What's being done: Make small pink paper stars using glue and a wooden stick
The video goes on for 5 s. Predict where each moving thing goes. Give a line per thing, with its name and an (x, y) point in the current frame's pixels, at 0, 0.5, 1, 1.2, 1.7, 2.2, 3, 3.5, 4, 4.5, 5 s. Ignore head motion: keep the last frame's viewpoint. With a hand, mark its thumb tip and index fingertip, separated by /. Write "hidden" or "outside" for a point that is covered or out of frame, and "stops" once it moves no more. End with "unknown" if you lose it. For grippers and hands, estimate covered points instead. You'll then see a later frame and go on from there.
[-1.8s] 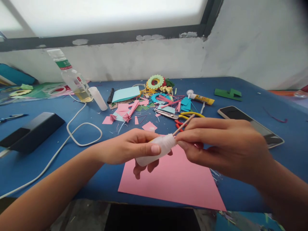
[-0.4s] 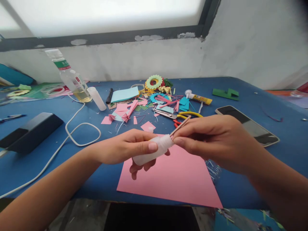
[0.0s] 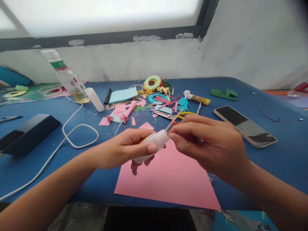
small glue bottle with yellow label: (151, 146) (151, 148) (152, 149) (152, 145) (155, 147) (153, 140) (152, 139) (150, 135) (149, 134) (153, 135) (155, 136)
flat wooden stick: (174, 121) (175, 119) (174, 123) (174, 120) (179, 124) (169, 118) (189, 114) (192, 108) (188, 120) (183, 121) (180, 123)
left hand: (164, 147)/(157, 155) (162, 147)/(165, 152) (164, 149)/(163, 153) (164, 146)/(158, 152) (167, 152)/(165, 152) (165, 149)/(161, 141) (162, 147)/(158, 140) (159, 143)/(154, 134) (159, 140)/(157, 131) (161, 141)/(160, 135) (162, 144)/(161, 138)
right hand: (170, 134)/(167, 139) (174, 134)/(167, 138) (167, 137)/(166, 147) (170, 131)/(169, 139) (181, 120)/(179, 126) (176, 114)/(183, 109) (203, 99)/(190, 108) (213, 87)/(201, 96) (200, 114)/(186, 120) (199, 107)/(188, 119) (200, 104)/(191, 117)

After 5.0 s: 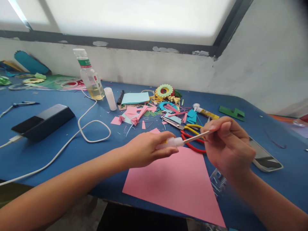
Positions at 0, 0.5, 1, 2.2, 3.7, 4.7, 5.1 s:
small glue bottle with yellow label: (170, 142) (168, 142) (167, 142) (165, 137) (167, 144) (166, 136) (166, 139)
flat wooden stick: (201, 135) (200, 135) (199, 133) (215, 116) (213, 133) (227, 126) (215, 132)
left hand: (178, 151)/(175, 146) (176, 150)/(173, 146) (175, 149)/(171, 143) (163, 140)/(167, 133) (179, 155)/(180, 143) (180, 149)/(173, 134) (180, 153)/(176, 135)
right hand: (224, 122)/(212, 131) (226, 120)/(216, 129) (223, 117)/(214, 127) (232, 106)/(229, 114) (249, 116)/(230, 125) (282, 107)/(260, 118) (258, 115)/(239, 125)

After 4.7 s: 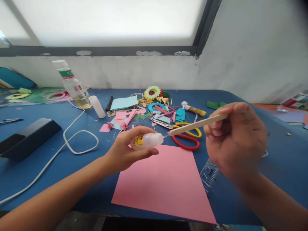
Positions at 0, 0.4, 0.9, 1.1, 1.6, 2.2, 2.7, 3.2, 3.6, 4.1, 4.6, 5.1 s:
small glue bottle with yellow label: (147, 141) (147, 143) (149, 148) (149, 148) (148, 149) (146, 154) (143, 142) (145, 150) (147, 155) (144, 151) (142, 149) (129, 131)
flat wooden stick: (198, 124) (188, 132) (188, 132) (188, 132) (189, 132) (203, 116) (203, 129) (201, 144) (195, 139) (191, 136) (181, 135) (163, 127)
left hand: (160, 152)/(155, 137) (160, 156)/(157, 137) (159, 156)/(158, 142) (157, 154)/(155, 142) (161, 157)/(160, 141) (156, 159)/(156, 142) (153, 154)/(153, 134) (159, 164)/(159, 142) (160, 160)/(157, 152) (157, 154)/(158, 152) (155, 152)/(154, 149) (143, 132)/(134, 124)
right hand: (238, 102)/(222, 114) (220, 111)/(206, 123) (210, 112)/(201, 122) (213, 112)/(202, 124) (214, 112)/(203, 123) (242, 100)/(226, 111) (258, 115)/(235, 124) (261, 130)/(227, 143) (225, 115)/(216, 129) (217, 109)/(209, 128) (193, 114)/(197, 131) (190, 129)/(174, 127)

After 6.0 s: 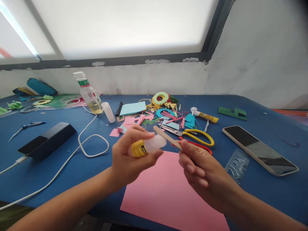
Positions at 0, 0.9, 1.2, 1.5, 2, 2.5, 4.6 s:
small glue bottle with yellow label: (147, 146) (134, 119) (131, 117) (128, 115) (138, 126) (140, 128) (140, 128)
flat wooden stick: (169, 139) (195, 112) (191, 112) (199, 105) (178, 123) (181, 126) (171, 132)
left hand: (163, 153)/(157, 141) (136, 118)/(135, 114) (137, 116)/(131, 112) (134, 117)/(127, 112) (143, 130)/(139, 117) (157, 146)/(157, 140) (153, 177)/(157, 174)
right hand: (181, 141)/(183, 156) (206, 114)/(197, 120) (199, 114)/(198, 118) (206, 110)/(204, 112) (189, 122)/(190, 124) (189, 132)/(193, 126) (177, 131)/(177, 130)

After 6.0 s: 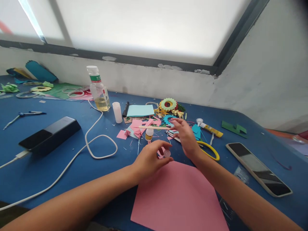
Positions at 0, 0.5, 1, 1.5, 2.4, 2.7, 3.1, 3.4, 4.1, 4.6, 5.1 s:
white plastic glue cap: (167, 154) (177, 153) (182, 159) (183, 164) (184, 168) (182, 169) (184, 169) (186, 165) (189, 160) (190, 163) (189, 160)
left hand: (172, 159)/(172, 148) (182, 161)/(179, 148) (188, 172)/(187, 154) (186, 173)/(194, 160) (183, 168)/(194, 166) (180, 169)/(195, 168) (184, 172)/(196, 168) (187, 175)/(196, 163) (188, 162)/(195, 157) (190, 167)/(194, 158) (186, 161)/(191, 158)
right hand: (173, 120)/(171, 120) (180, 159)/(181, 155) (183, 166)/(187, 161) (190, 168)/(188, 168) (185, 168)/(189, 183) (187, 166)/(183, 172) (189, 167)/(186, 172) (195, 167)/(194, 172) (202, 156)/(202, 166) (194, 160)/(195, 168) (188, 166)/(189, 160)

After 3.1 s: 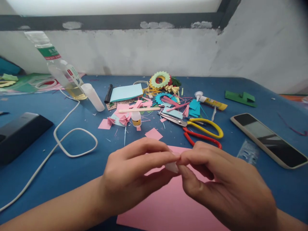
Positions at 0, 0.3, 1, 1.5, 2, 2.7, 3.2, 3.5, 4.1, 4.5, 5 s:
white plastic glue cap: (172, 166) (173, 161) (176, 154) (178, 158) (178, 153) (177, 150) (157, 133) (153, 133) (152, 137) (153, 139) (151, 134)
thin metal pointed tool: (214, 114) (214, 114) (214, 114) (214, 114) (214, 114) (214, 114) hidden hidden hidden (226, 90) (191, 130)
left hand: (173, 168)/(190, 163) (178, 174)/(189, 157) (175, 157)/(187, 146) (179, 164)/(186, 149) (174, 155)/(182, 149) (174, 149)/(185, 146) (162, 131)/(162, 136) (159, 130)/(156, 135) (159, 134)/(155, 140) (160, 135)/(158, 142) (150, 127)/(158, 143)
right hand: (181, 161)/(175, 168) (190, 159)/(187, 169) (200, 141)/(201, 157) (187, 149)/(189, 160) (178, 160)/(178, 151) (176, 154)/(180, 158) (202, 111)/(198, 117) (201, 116)/(200, 113) (186, 121)/(184, 118) (227, 81)/(215, 81) (242, 97)/(207, 96)

